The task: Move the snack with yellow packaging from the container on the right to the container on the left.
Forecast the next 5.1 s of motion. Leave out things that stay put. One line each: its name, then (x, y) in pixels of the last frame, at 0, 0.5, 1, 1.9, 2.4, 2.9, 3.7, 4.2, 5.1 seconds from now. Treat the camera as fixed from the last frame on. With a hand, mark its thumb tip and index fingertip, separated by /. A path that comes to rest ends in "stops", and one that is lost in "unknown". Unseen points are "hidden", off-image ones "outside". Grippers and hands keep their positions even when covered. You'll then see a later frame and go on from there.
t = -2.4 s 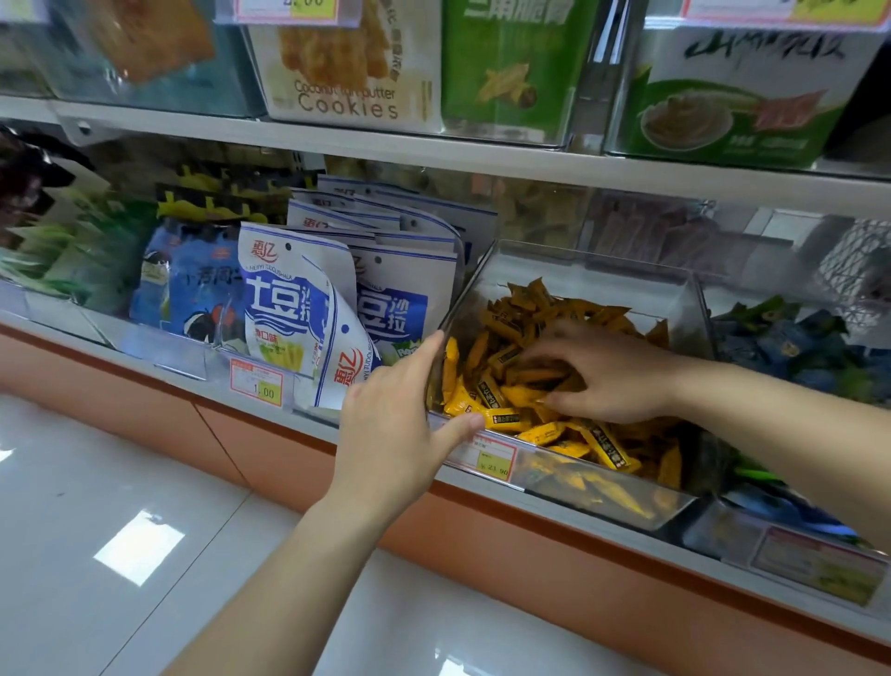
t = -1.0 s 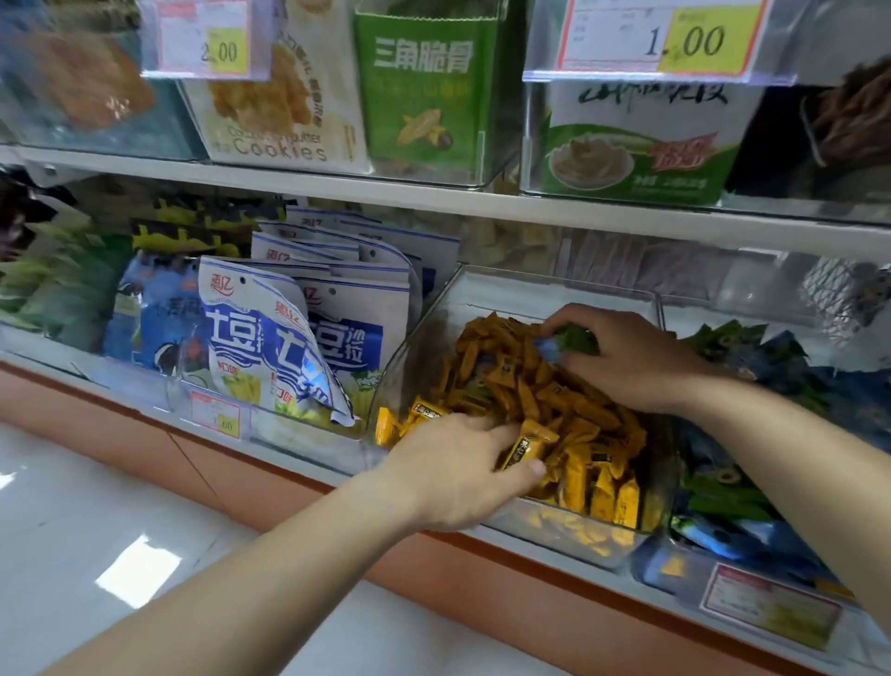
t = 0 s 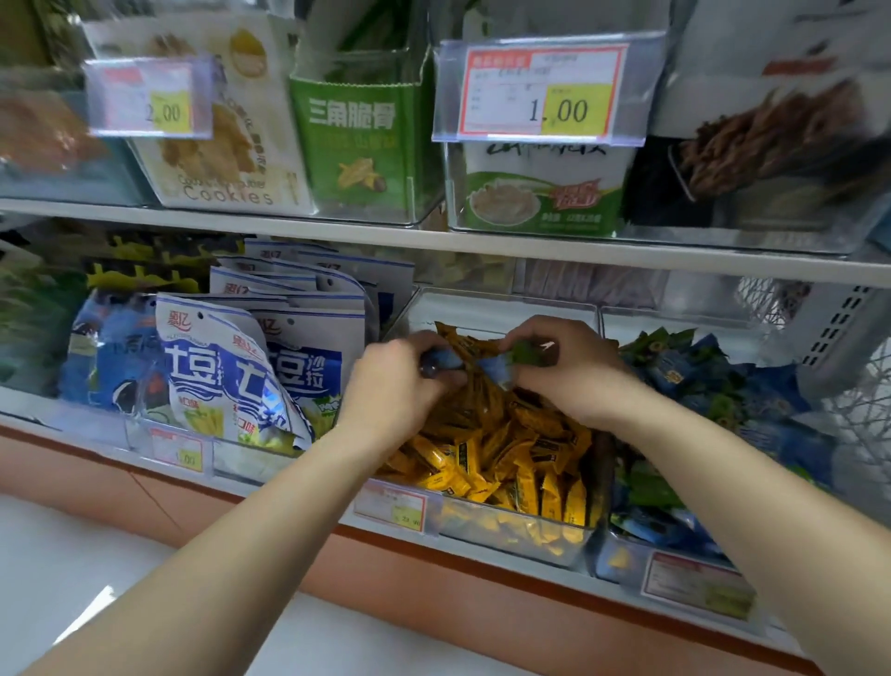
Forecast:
blue and green candy packet: (507, 362) (855, 430) (761, 398) hidden hidden hidden hidden hidden hidden
blue candy packet: (440, 361) (706, 442) (781, 458) hidden hidden hidden hidden hidden hidden
left hand: (463, 372)/(451, 352) (736, 458)/(707, 398) (740, 435)/(709, 385) (727, 475)/(721, 401) (776, 537)/(801, 542) (790, 590)/(780, 570) (686, 506)/(692, 482) (692, 507)/(693, 493) (865, 614)/(864, 541)
right hand: (507, 368)/(500, 347) (850, 430)/(874, 397) (784, 370)/(759, 356) (757, 440)/(736, 412) (816, 444)/(795, 426) (847, 522)/(808, 497) (753, 575)/(730, 544) (759, 573)/(771, 564) outside

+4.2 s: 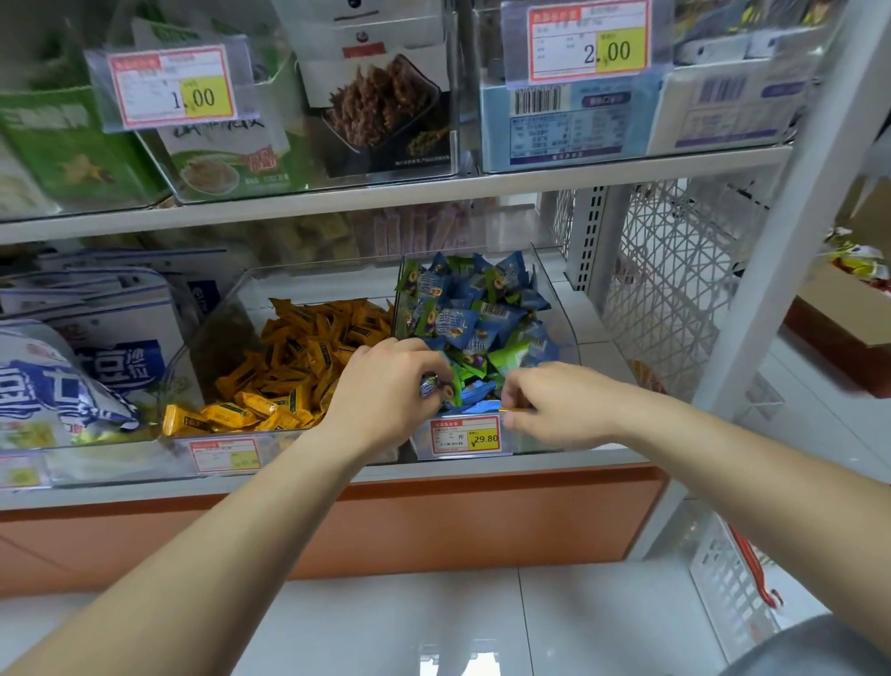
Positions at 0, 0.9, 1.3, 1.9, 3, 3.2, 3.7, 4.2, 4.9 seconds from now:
yellow snack packet: hidden (621, 317) (599, 345) (602, 343) (604, 343) (606, 344) (614, 303) (527, 291) hidden
small bunch of yellow snack packets: hidden hidden (566, 391) (566, 391) (554, 396) (552, 383) (548, 322) (463, 289) hidden
left hand: (450, 383)/(453, 374) (558, 418)/(566, 375) (541, 436)/(534, 403) (546, 421)/(546, 409) (552, 406)/(549, 385) (557, 401)/(542, 385) (554, 328)/(558, 307) (467, 287)/(463, 265) (322, 354)/(319, 328)
right hand: (498, 414)/(508, 407) (595, 321)/(581, 309) (555, 360)/(574, 321) (557, 362)/(572, 323) (558, 362)/(572, 325) (559, 365)/(572, 328) (573, 296)/(581, 325) (469, 305)/(485, 295) (398, 345)/(393, 318)

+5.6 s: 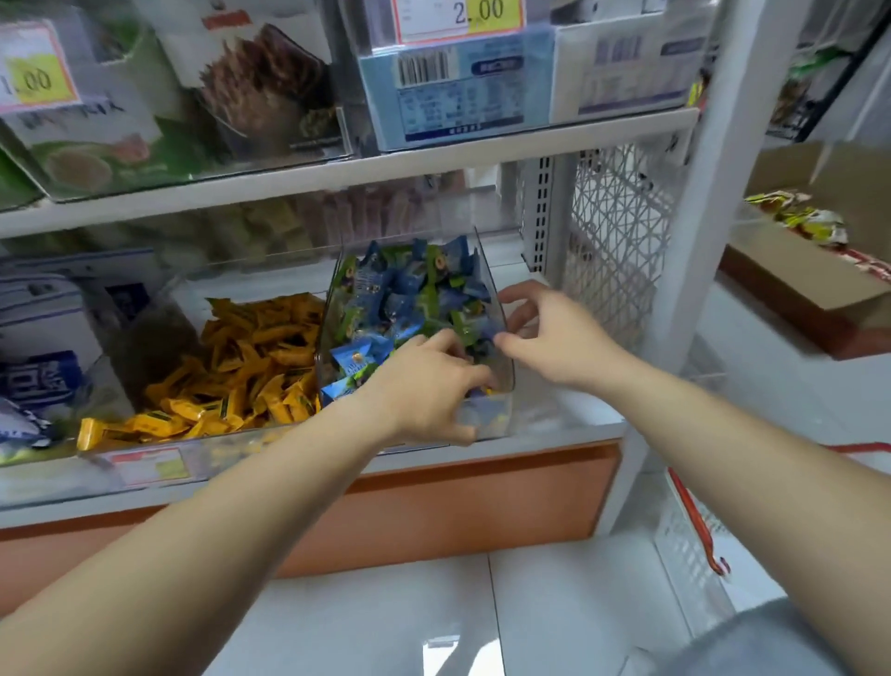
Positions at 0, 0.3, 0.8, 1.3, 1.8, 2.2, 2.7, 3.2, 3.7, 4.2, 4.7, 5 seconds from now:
yellow snack packet: hidden hidden hidden hidden (475, 384) (482, 352) (453, 292) (418, 255) (243, 337) hidden hidden hidden
yellow snack packet: hidden hidden hidden hidden hidden hidden (471, 341) (441, 312) (278, 331) hidden hidden hidden
left hand: (478, 426)/(488, 386) (495, 415)/(446, 402) (497, 444)/(505, 381) (488, 443)/(494, 386) (480, 424)/(497, 389) (496, 376)/(482, 365) (485, 309)/(481, 306) (433, 270)/(428, 267) (251, 329)/(239, 324) (317, 397)/(316, 355) (347, 383)/(337, 356) (382, 374)/(375, 346)
right hand: (493, 333)/(498, 295) (490, 340)/(497, 299) (488, 346)/(496, 301) (489, 351)/(494, 299) (487, 353)/(494, 300) (491, 345)/(498, 306) (474, 331)/(465, 294) (441, 304)/(450, 263) (289, 328)/(277, 310) (311, 403)/(328, 376) (423, 344)/(425, 332) (462, 307)/(463, 289)

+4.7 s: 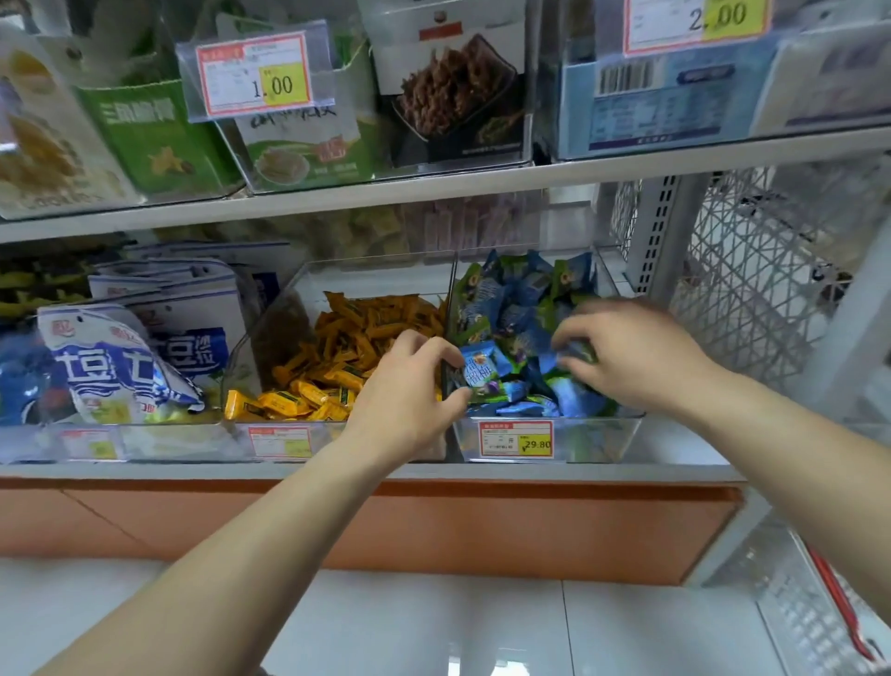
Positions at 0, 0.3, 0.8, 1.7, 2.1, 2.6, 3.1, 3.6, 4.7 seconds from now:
yellow snack packet: hidden hidden hidden (615, 382) (465, 335) hidden hidden hidden hidden
left hand: (472, 386)/(462, 358) (516, 381)/(508, 352) (592, 466)/(593, 428) (652, 402)/(614, 415) (487, 340)/(467, 325) (456, 368)/(437, 327) (468, 393)/(445, 338) stops
right hand: (552, 355)/(552, 343) (603, 321)/(600, 302) (617, 361)/(623, 309) (617, 357)/(625, 308) (554, 346)/(546, 338) (462, 383)/(455, 350) (533, 358)/(519, 328) (498, 383)/(485, 382) (508, 385)/(498, 390)

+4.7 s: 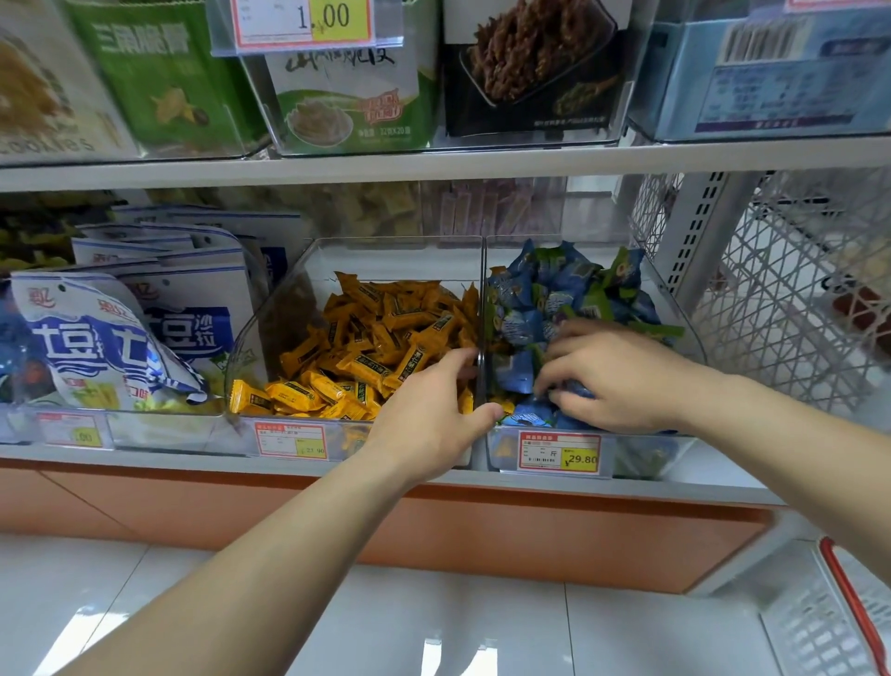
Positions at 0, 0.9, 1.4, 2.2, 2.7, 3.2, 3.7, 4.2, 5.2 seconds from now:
yellow snack packet: hidden (504, 403) (502, 402) (513, 324) hidden hidden hidden hidden hidden
handful of yellow snack packets: hidden hidden hidden hidden hidden (510, 337) (516, 338) (510, 333) (551, 285)
left hand: (500, 399)/(477, 339) (501, 402)/(475, 338) (498, 401)/(475, 339) (507, 347)/(482, 292) (461, 326)/(435, 289) (513, 375)/(483, 313) (511, 377)/(484, 310) (511, 378)/(483, 311) (535, 328)/(505, 255)
right hand: (548, 392)/(534, 395) (514, 397)/(529, 403) (519, 395)/(477, 388) (530, 299)/(527, 302) (502, 357)/(486, 333) (513, 333)/(526, 337) (504, 372)/(501, 324) (499, 353)/(503, 327) (550, 265)/(556, 261)

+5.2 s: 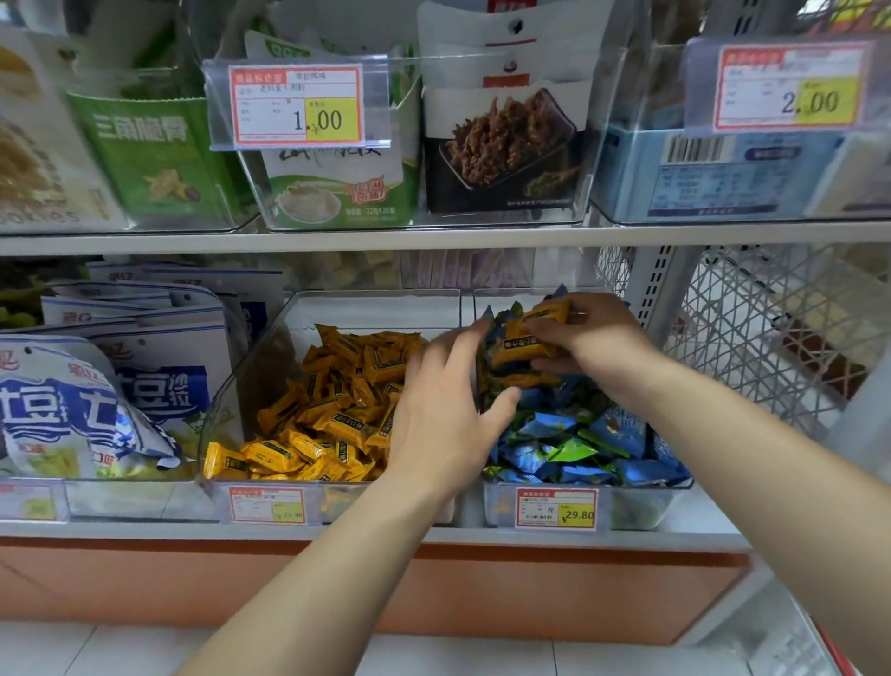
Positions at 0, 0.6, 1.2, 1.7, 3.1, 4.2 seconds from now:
handful of yellow snack packets: (528, 342) (419, 353) hidden hidden hidden hidden
yellow snack packet: (526, 379) (513, 379) (516, 376) (438, 366) hidden hidden
left hand: (514, 385)/(483, 315) (443, 356)/(425, 330) (492, 412)/(469, 367) (442, 354)/(438, 343) (496, 425)/(468, 375) (492, 427)/(468, 375)
right hand: (525, 322)/(531, 318) (497, 315)/(490, 304) (523, 376)/(510, 372) (509, 342)/(497, 329) (517, 355)/(516, 330) (488, 425)/(493, 408)

